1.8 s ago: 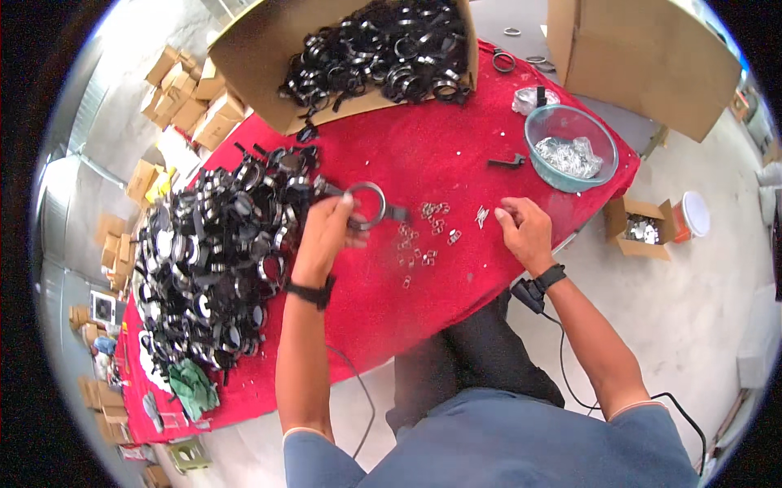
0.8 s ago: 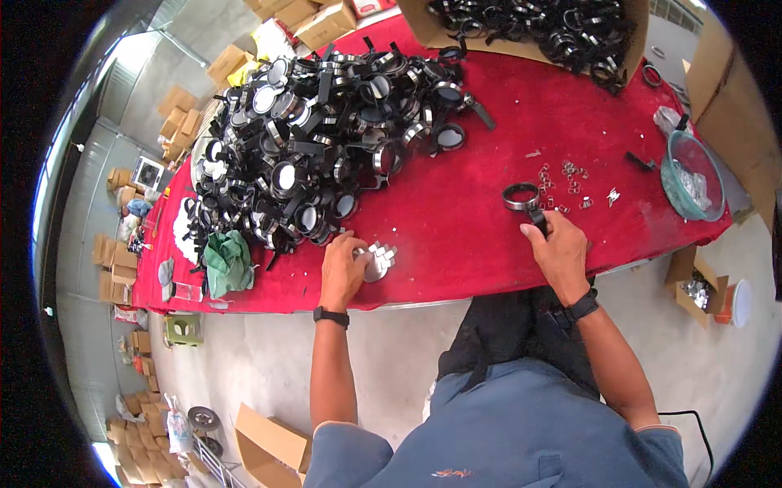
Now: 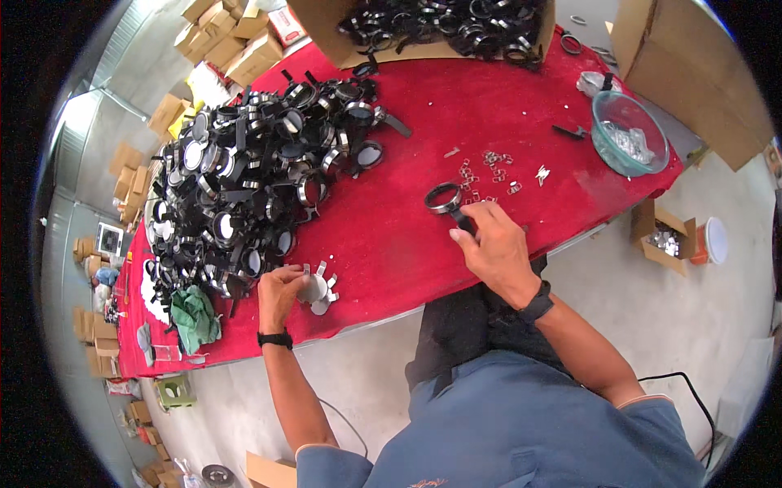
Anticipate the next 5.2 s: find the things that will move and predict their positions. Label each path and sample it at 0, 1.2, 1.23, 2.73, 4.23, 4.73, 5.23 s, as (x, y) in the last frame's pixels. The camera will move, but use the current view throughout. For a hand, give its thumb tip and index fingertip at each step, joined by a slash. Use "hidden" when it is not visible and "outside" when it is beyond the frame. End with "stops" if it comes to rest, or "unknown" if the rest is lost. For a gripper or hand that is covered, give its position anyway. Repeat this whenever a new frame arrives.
round steel lid with tab: (313, 287) (440, 190) (442, 187) (450, 202) stops
small wire spring clip: hidden hidden hidden hidden (490, 199) (466, 211) (445, 213)
left hand: (305, 279)/(304, 274) (435, 215)/(423, 188) (438, 214)/(426, 188) (432, 218)/(427, 201) (449, 244)/(437, 209) (452, 239)/(439, 203) (440, 218)/(440, 200)
right hand: (457, 234)/(466, 211) (460, 184)/(461, 177) (458, 187)/(459, 180) (459, 195)/(466, 199) (496, 194)/(495, 188) (478, 213)/(472, 207) (462, 218)/(453, 209)

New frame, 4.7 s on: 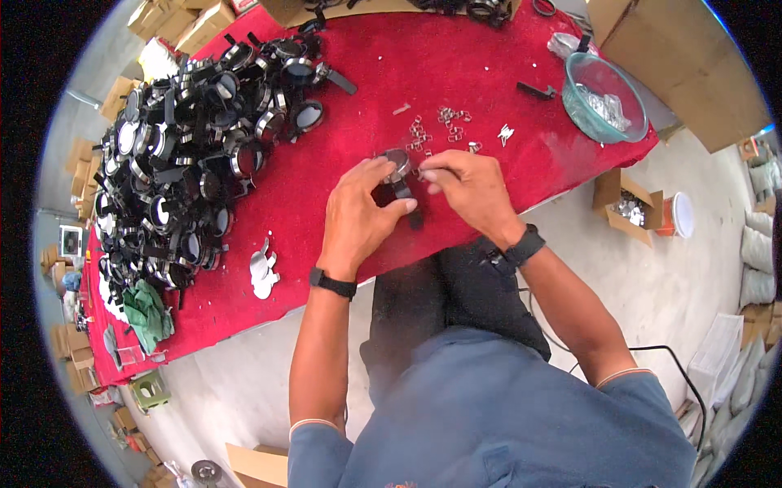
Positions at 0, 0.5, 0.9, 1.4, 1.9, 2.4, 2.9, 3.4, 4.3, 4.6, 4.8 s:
small wire spring clip: (419, 173) (395, 176) (392, 176) (391, 180) (391, 179) (393, 178) (393, 180) hidden hidden hidden hidden
small metal hinge pin: hidden hidden hidden hidden (503, 131) (513, 123) (467, 141) (409, 168) (397, 177) stops
left hand: (404, 205)/(388, 165) (389, 182)/(390, 161) stops
right hand: (433, 175)/(426, 169) (414, 181)/(404, 171) (409, 183)/(399, 174) (507, 122)/(504, 114) (508, 125)/(509, 122) (519, 118)/(518, 111) (530, 130)/(525, 118) (414, 163)/(410, 168) (406, 176)/(402, 177) (404, 177)/(403, 173) (407, 193)/(402, 180)

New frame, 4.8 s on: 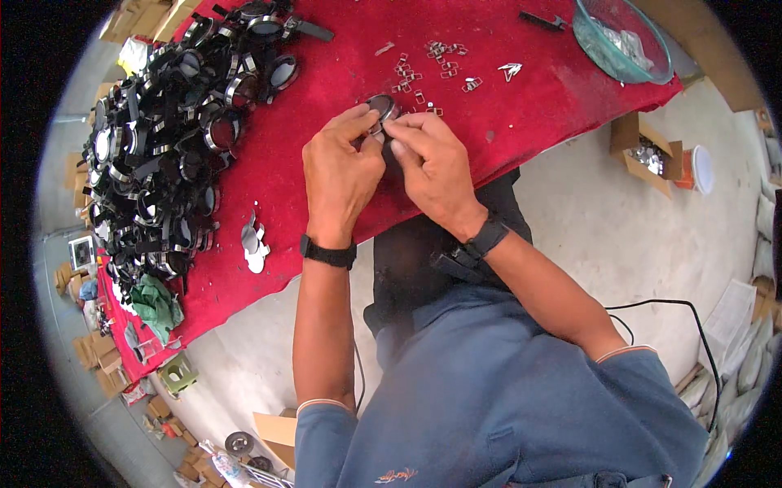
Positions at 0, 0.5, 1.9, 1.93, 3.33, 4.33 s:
black and steel ring with handle: (382, 112) (380, 108) (401, 124) (398, 126) hidden hidden
black plastic lever tool: (542, 21) (542, 21) (401, 92) (399, 93) hidden hidden
left hand: (369, 132)/(372, 111) (374, 131)/(372, 107) (412, 144)/(389, 99) (412, 143)/(389, 98) (305, 64)/(294, 31) (359, 242)/(334, 217)
right hand: (397, 141)/(390, 126) (391, 127)/(391, 123) (420, 104)/(417, 89) (418, 107)/(414, 91) (558, 54)/(557, 33) outside

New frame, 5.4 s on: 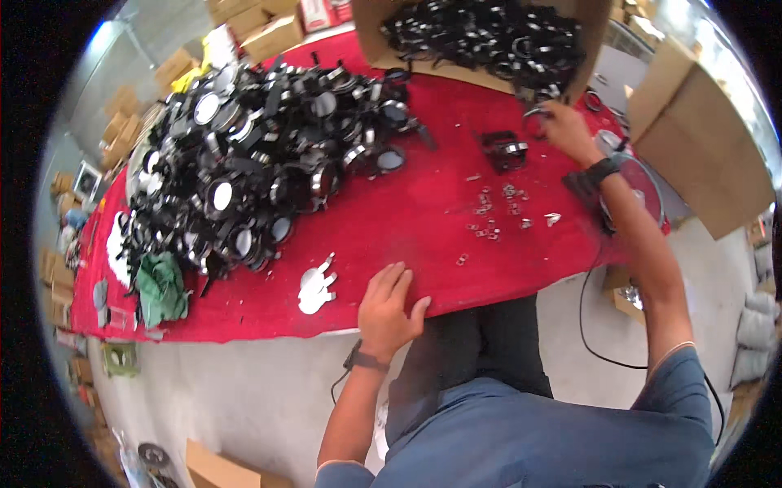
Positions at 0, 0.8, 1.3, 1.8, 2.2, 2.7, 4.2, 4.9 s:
black and steel ring with handle: (535, 120) (444, 238) (449, 240) (449, 240) (449, 240) (449, 240) (447, 244) (454, 246)
round steel lid with tab: hidden (315, 283) (314, 283) (311, 279) (296, 264) (429, 311) (448, 233) (453, 239)
left hand: (422, 299)/(409, 273) (436, 251)/(428, 263) (316, 304)/(304, 289) (303, 307)/(301, 295) (285, 262)/(290, 261) (425, 291)/(428, 290) (446, 254)/(428, 228) (445, 257)/(439, 237)
right hand: (543, 124)/(536, 110) (458, 237)/(466, 223) (471, 289)/(473, 277) (479, 286)/(477, 279) (473, 278)/(471, 266) (459, 304)/(451, 282) (464, 241)/(465, 236) (466, 254)/(467, 252)

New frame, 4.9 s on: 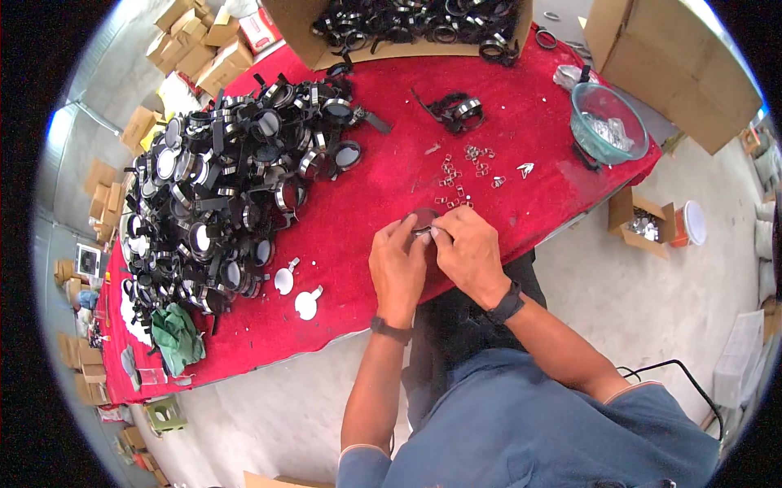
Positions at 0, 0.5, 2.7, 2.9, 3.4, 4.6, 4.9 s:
small metal hinge pin: hidden hidden hidden hidden (520, 168) (422, 229) (420, 232)
left hand: (421, 238)/(410, 219) (403, 247)/(400, 226) (411, 242)/(408, 221) stops
right hand: (438, 230)/(439, 227) (417, 226)/(425, 224) (434, 238)/(426, 234) (465, 218)/(459, 213) (519, 164)/(518, 161) (427, 219)/(423, 224) (425, 227)/(424, 232)

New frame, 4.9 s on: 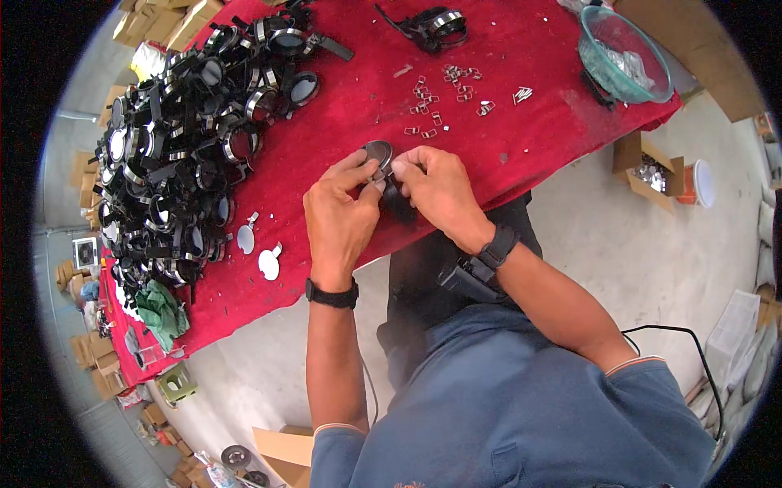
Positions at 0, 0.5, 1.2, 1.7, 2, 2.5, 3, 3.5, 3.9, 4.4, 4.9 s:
left hand: (372, 184)/(370, 161) (372, 184)/(370, 160) (374, 189)/(370, 160) (374, 185)/(369, 160) (377, 186)/(371, 159) (380, 186)/(373, 157) (377, 187)/(373, 162) (379, 184)/(375, 158) (374, 187)/(370, 158) (381, 185)/(374, 155) (404, 199)/(383, 155)
right hand: (394, 164)/(396, 170) (394, 165)/(396, 169) (388, 169)/(395, 173) (397, 168)/(394, 174) (393, 168)/(399, 168) (397, 165)/(401, 167) (396, 170)/(401, 170) (398, 194)/(393, 171) (392, 202)/(386, 175) (510, 118)/(508, 95) (600, 96)/(594, 86)

